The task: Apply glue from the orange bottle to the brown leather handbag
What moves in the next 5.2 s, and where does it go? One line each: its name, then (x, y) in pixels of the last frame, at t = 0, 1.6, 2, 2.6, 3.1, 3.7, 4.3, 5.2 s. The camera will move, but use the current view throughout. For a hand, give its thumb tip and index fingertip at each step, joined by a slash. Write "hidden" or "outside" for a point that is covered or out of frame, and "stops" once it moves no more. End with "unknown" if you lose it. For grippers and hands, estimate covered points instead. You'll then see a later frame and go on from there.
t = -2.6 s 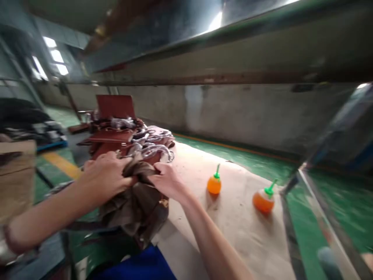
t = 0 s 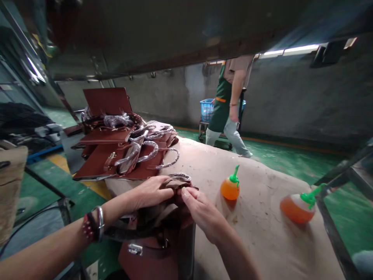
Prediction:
brown leather handbag: (160, 237) hidden hidden (153, 258) (159, 255) (155, 256) stops
orange glue bottle with green nozzle: (230, 189) (230, 189) (230, 189) (232, 191) (250, 228) (251, 235) (236, 218) (237, 221)

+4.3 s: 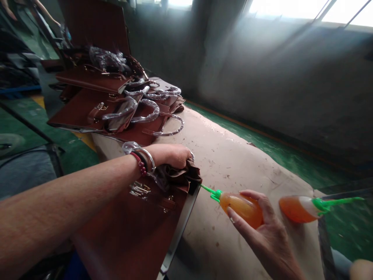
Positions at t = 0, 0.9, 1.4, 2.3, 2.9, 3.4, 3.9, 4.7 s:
orange glue bottle with green nozzle: (240, 209) (241, 213) (240, 205) (235, 232) (231, 252) (225, 265) (233, 261) (219, 279)
right hand: (233, 209)/(241, 197) (233, 206)/(238, 198) (232, 205)/(238, 196) (227, 227)/(231, 213) (221, 255)/(222, 235) (218, 264)/(220, 242) (223, 260)/(227, 239) outside/(214, 261)

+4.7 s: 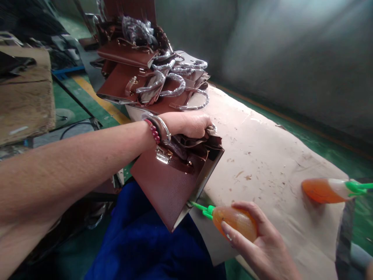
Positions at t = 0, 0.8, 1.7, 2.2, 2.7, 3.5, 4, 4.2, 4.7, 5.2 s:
brown leather handbag: (177, 175) (171, 174) (200, 158) (210, 154) (221, 150) (216, 152) (211, 161) (206, 159) (198, 161) hidden
orange glue bottle with green nozzle: (233, 222) (235, 231) (263, 207) (263, 211) (267, 195) (261, 196) (256, 203) (252, 208) (253, 219) (256, 212)
left hand: (202, 136)/(205, 139) (169, 126)/(176, 132) (212, 114)/(213, 113) unknown
right hand: (227, 221)/(230, 210) (228, 228)/(233, 214) (256, 203)/(263, 195) (256, 209)/(262, 198) (259, 191)/(268, 185) (253, 196)/(259, 190) (248, 200)/(254, 194) (248, 202)/(251, 196) (250, 207)/(252, 202) (252, 204)/(255, 201)

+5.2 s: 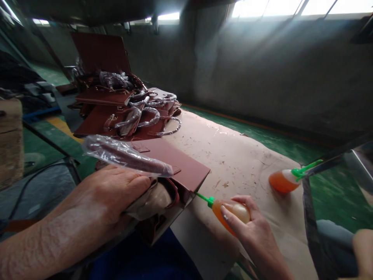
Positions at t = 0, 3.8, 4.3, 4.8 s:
orange glue bottle with green nozzle: (230, 215) (225, 242) (226, 239) (226, 236)
right hand: (224, 209)/(230, 205) (216, 232)/(225, 224) unknown

